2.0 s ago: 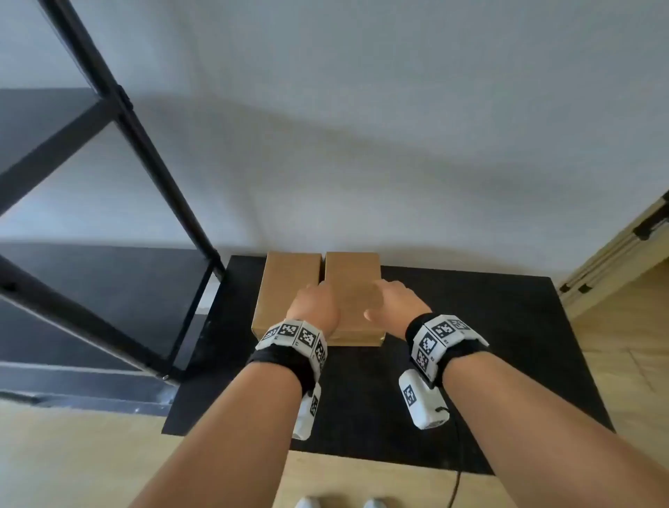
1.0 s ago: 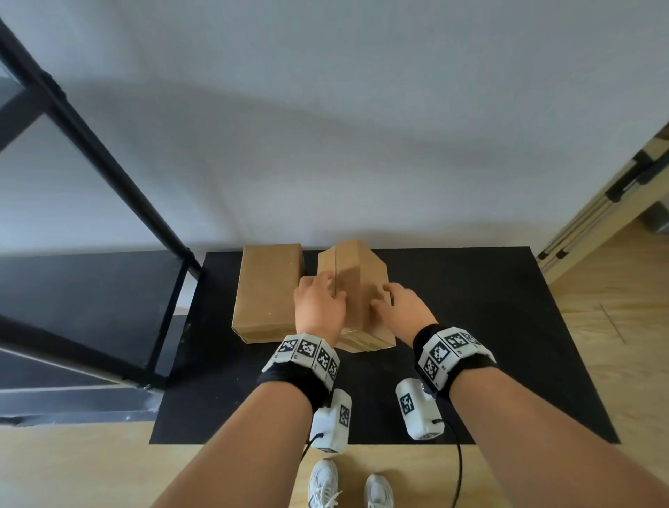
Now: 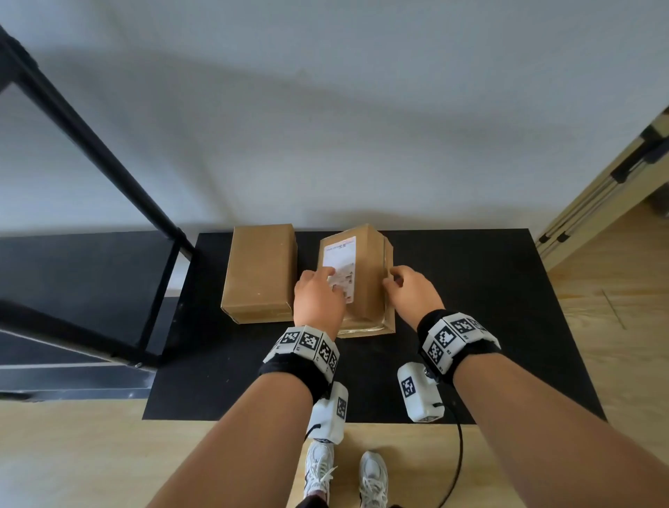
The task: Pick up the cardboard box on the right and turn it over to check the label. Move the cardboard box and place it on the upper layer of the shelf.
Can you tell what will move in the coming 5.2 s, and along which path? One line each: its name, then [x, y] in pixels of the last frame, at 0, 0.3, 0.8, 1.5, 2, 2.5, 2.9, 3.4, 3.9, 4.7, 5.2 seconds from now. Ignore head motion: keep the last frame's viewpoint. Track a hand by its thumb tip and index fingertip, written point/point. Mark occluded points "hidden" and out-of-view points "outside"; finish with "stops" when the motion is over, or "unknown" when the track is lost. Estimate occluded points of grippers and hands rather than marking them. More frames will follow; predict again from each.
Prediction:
cardboard box with shipping label: [358, 280] [369, 287] [366, 303] [363, 278] [362, 240] [354, 132] [342, 43] [324, 6] [320, 4] [315, 57] [217, 176]
left hand: [335, 283]/[332, 269] [346, 292]/[330, 273] [342, 274]/[342, 242] [346, 278]/[322, 275] [334, 236]/[324, 237] [309, 145]/[298, 136] [275, 86]/[259, 51] [248, 91]/[225, 32] [228, 62]/[212, 17] [229, 53]/[224, 53] [146, 199]/[132, 168]
right hand: [385, 279]/[390, 273] [379, 289]/[395, 283] [379, 288]/[365, 260] [384, 277]/[399, 272] [388, 239]/[382, 243] [399, 135]/[388, 124] [404, 66]/[408, 22] [395, 66]/outside [402, 36]/outside [391, 53]/[395, 27] [259, 147]/[274, 136]

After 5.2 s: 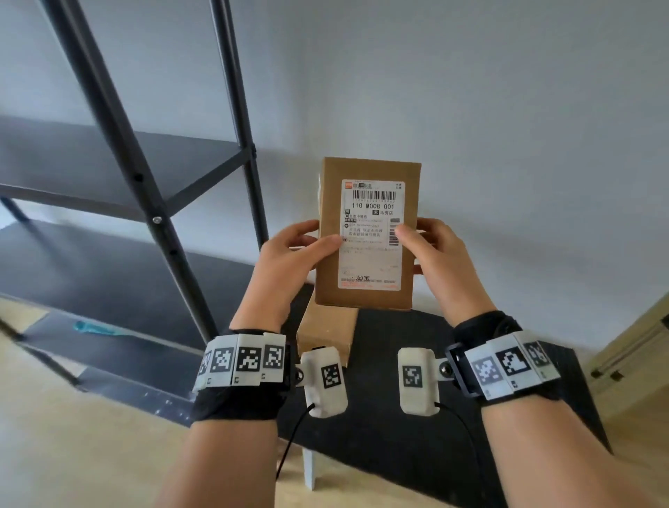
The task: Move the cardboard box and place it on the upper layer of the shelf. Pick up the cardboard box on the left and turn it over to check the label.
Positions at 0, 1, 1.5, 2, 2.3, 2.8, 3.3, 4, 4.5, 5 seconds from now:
cardboard box with shipping label: [368, 233] outside outside outside outside outside outside outside outside hidden
left hand: [337, 234]/[323, 219] outside outside outside outside outside outside outside outside outside
right hand: [398, 223]/[399, 220] outside outside outside outside outside outside outside outside outside

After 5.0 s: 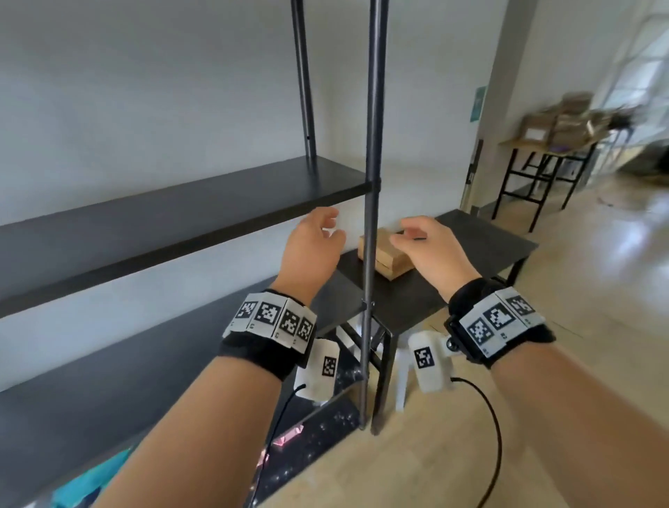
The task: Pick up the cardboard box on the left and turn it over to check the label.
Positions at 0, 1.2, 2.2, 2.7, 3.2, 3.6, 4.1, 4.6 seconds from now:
cardboard box with shipping label: [387, 253] [387, 253] [385, 253] [388, 255] [392, 259] [397, 259] [403, 263] [409, 274]
left hand: [339, 229]/[338, 209] [401, 241]/[391, 236] [392, 245]/[386, 247] [404, 247]/[379, 251] [394, 247]/[388, 248] [403, 254]/[390, 254] stops
right hand: [393, 235]/[397, 222] [428, 226]/[427, 222] [408, 243]/[407, 245] [410, 235]/[407, 239] [417, 245]/[409, 248] [418, 238]/[412, 239] [423, 250]/[414, 243] [419, 245]/[402, 243]

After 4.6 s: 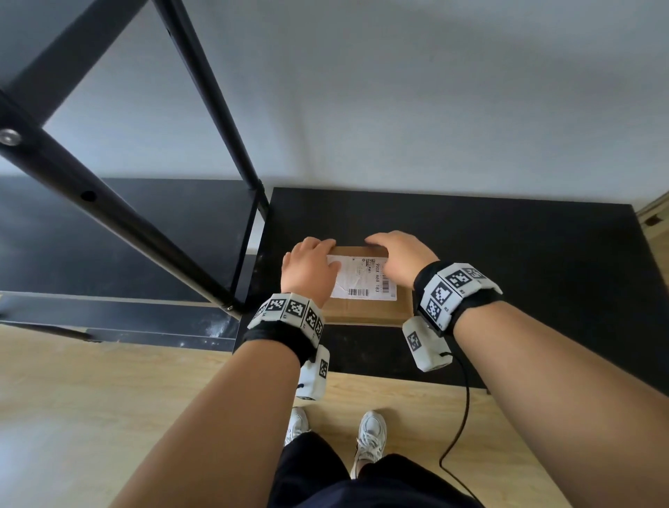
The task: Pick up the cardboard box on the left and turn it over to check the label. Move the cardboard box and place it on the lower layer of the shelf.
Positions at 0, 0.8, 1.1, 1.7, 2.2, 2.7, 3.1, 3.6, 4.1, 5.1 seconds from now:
cardboard box with shipping label: [364, 284] [351, 258] [355, 242] [384, 106] [408, 4] [401, 15] [392, 31] [384, 82] [299, 211] outside
left hand: [335, 257]/[330, 235] [335, 259]/[321, 263] [335, 244]/[324, 242] [343, 129]/[321, 107] [347, 72]/[320, 26] [333, 54]/[306, 26] [324, 41]/[306, 44] [327, 96]/[302, 87] [247, 231]/[238, 213] outside
right hand: [385, 260]/[366, 235] [371, 262]/[377, 264] [376, 251]/[381, 242] [412, 148]/[428, 96] [444, 92]/outside [434, 79]/[468, 1] [434, 75]/[450, 34] [426, 74]/[441, 78] [320, 190]/[352, 172] outside

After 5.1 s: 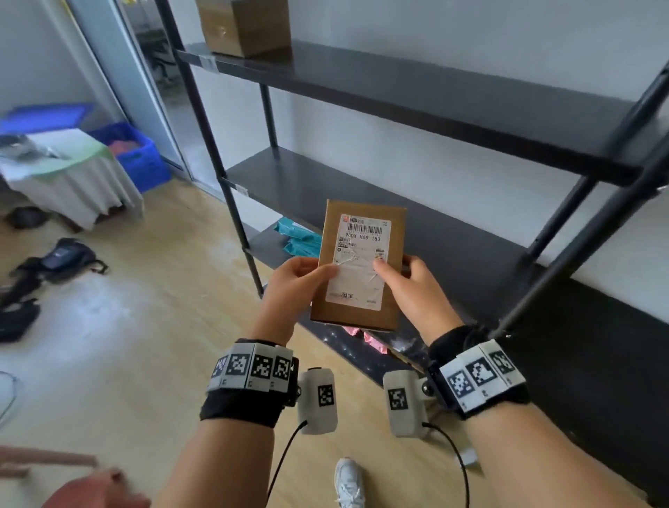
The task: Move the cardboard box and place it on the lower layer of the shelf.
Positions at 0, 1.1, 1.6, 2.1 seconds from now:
cardboard box with shipping label: [360, 265] [207, 174] [234, 152] [256, 149]
left hand: [336, 263]/[329, 263] [191, 180]/[196, 179] [220, 156]/[224, 156] [240, 151]/[241, 150]
right hand: [378, 256]/[387, 256] [213, 171]/[228, 177] [237, 157]/[252, 161] [254, 156]/[269, 160]

